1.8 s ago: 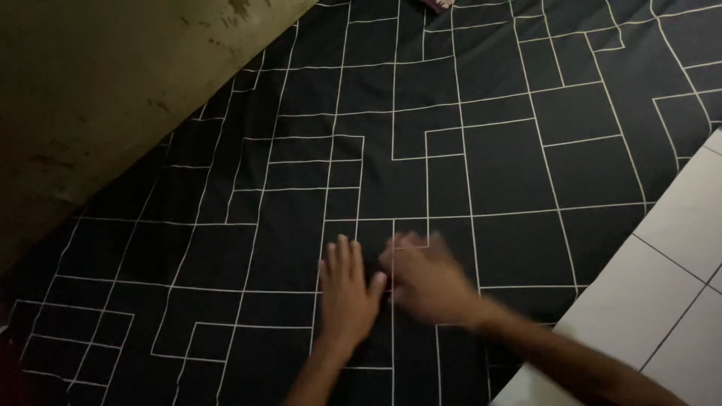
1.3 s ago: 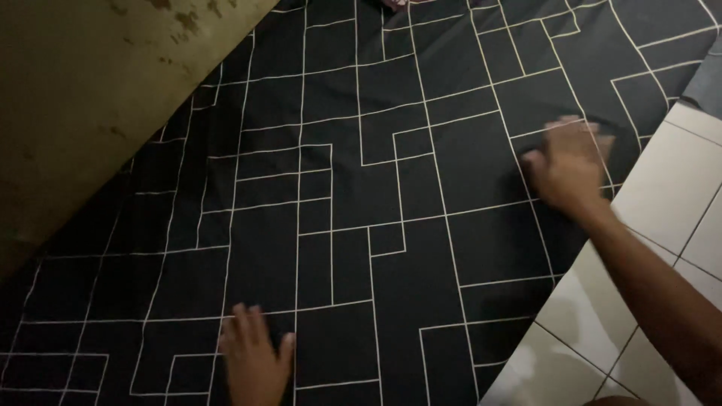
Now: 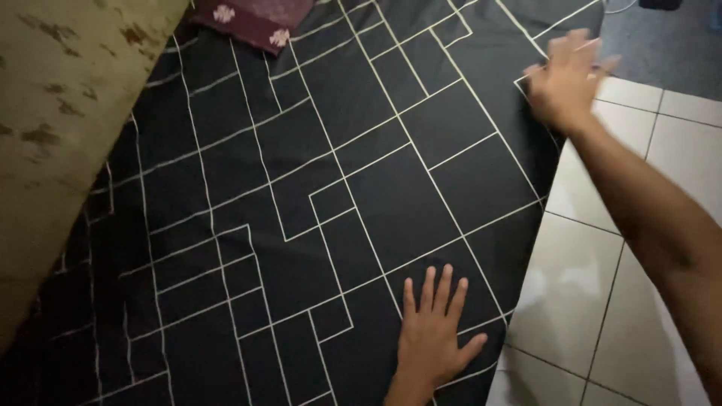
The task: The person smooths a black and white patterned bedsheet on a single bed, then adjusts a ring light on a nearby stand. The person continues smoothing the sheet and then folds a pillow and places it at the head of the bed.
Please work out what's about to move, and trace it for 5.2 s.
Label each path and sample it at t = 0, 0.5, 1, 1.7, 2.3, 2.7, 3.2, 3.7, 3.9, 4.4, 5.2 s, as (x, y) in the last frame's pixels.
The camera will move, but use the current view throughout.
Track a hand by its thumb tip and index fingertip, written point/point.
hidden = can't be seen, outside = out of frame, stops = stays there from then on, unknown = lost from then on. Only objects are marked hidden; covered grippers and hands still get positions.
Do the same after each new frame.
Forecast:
left hand: (483, 334)/(459, 279) (491, 307)/(467, 256) (554, 252)/(532, 200) (557, 148)/(555, 104) (638, 108)/(624, 74) (656, 97)/(636, 67) (649, 95)/(630, 66) (652, 99)/(644, 70) (649, 107)/(646, 80) (648, 109)/(634, 83) (608, 123)/(584, 102)
right hand: (528, 72)/(555, 43) (578, 126)/(603, 103) (539, 180)/(537, 145) (617, 131)/(625, 109) (656, 109)/(673, 86) (677, 100)/(693, 75) outside (672, 106)/(685, 82) (669, 105)/(678, 84) (681, 106)/(698, 84) (660, 117)/(673, 96)

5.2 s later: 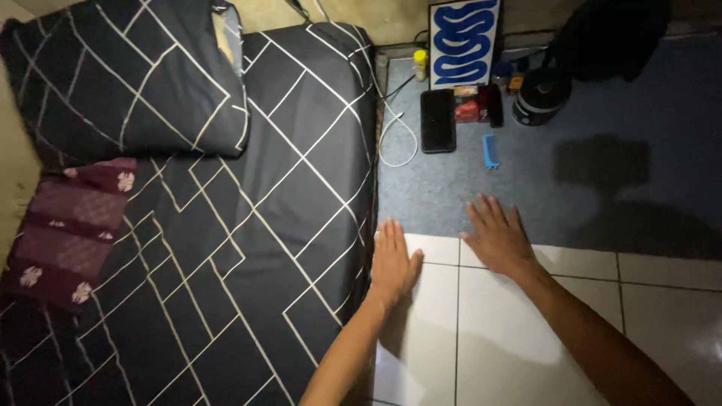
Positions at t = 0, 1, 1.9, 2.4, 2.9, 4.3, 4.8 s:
black pillow with white line pattern: (130, 79) (130, 79) (130, 79) (130, 79) (130, 79) (130, 79) (134, 142)
left hand: (418, 249)/(392, 223) (284, 299)/(255, 271) outside unknown
right hand: (470, 231)/(480, 199) (310, 307)/(297, 268) outside outside unknown

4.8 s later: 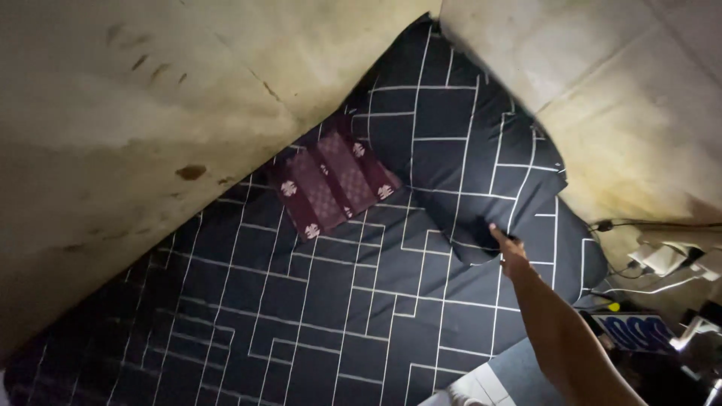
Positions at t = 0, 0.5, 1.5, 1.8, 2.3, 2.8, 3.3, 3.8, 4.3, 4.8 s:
black pillow with white line pattern: (457, 147) (500, 249) (471, 321) (464, 368) (439, 362) (434, 346) (410, 348) (408, 344) (417, 356) (415, 350)
right hand: (489, 226)/(498, 232) (527, 301)/(509, 294) (541, 336)/(540, 355) (495, 324)/(499, 343) (459, 392)/(454, 366) (453, 370)/(447, 329) (451, 379)/(452, 351) (453, 330)/(464, 329) (440, 312)/(444, 301) (463, 367)/(483, 297)

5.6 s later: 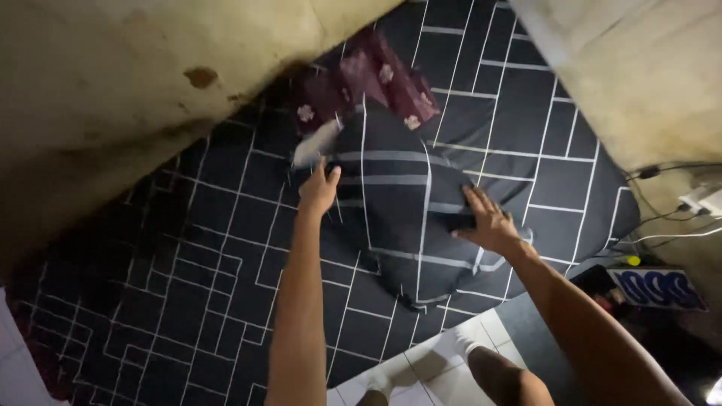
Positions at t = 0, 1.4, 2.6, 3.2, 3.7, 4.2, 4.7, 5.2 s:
black pillow with white line pattern: (404, 203) (502, 127) (554, 141) (518, 138) (537, 127) (568, 123) (545, 106) (521, 108)
left hand: (338, 169)/(322, 160) (471, 154)/(436, 164) (498, 156)/(443, 134) (487, 133)/(416, 114) (483, 157)/(440, 129) (522, 71)/(476, 29) (524, 73)/(480, 20) (513, 68)/(488, 17)
right hand: (455, 238)/(470, 186) (509, 193)/(516, 175) (585, 170)/(617, 155) (556, 173)/(568, 172) (561, 152)/(600, 148) (504, 131)/(552, 84) (494, 144)/(537, 98) (473, 160)/(514, 117)

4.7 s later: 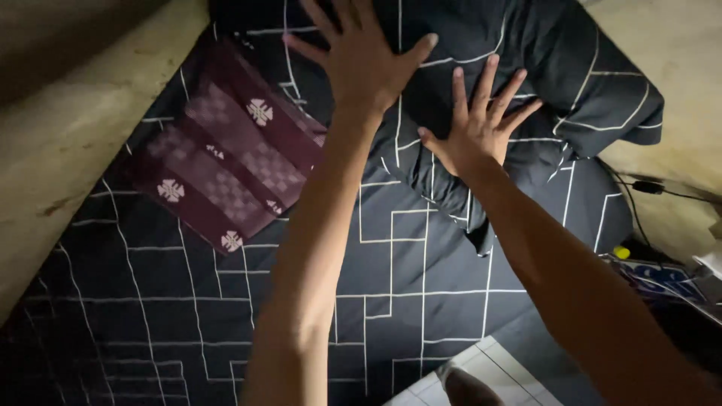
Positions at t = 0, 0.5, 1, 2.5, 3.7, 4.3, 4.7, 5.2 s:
black pillow with white line pattern: (468, 85) (439, 90) (451, 143) (381, 226) (417, 249) (471, 210) (453, 180) (457, 137)
left hand: (430, 46)/outside (419, 40)/outside (388, 121)/(352, 82) (271, 324)/(219, 326) (338, 294)/(300, 278) (365, 189)/(330, 156) (403, 205)/(368, 161) (335, 304)/(311, 261)
right hand: (419, 139)/(459, 72) (397, 164)/(435, 102) (411, 129)/(453, 77) (370, 339)/(381, 323) (496, 335)/(512, 328) (541, 234)/(528, 223) (493, 167)/(507, 160) (467, 245)/(521, 224)

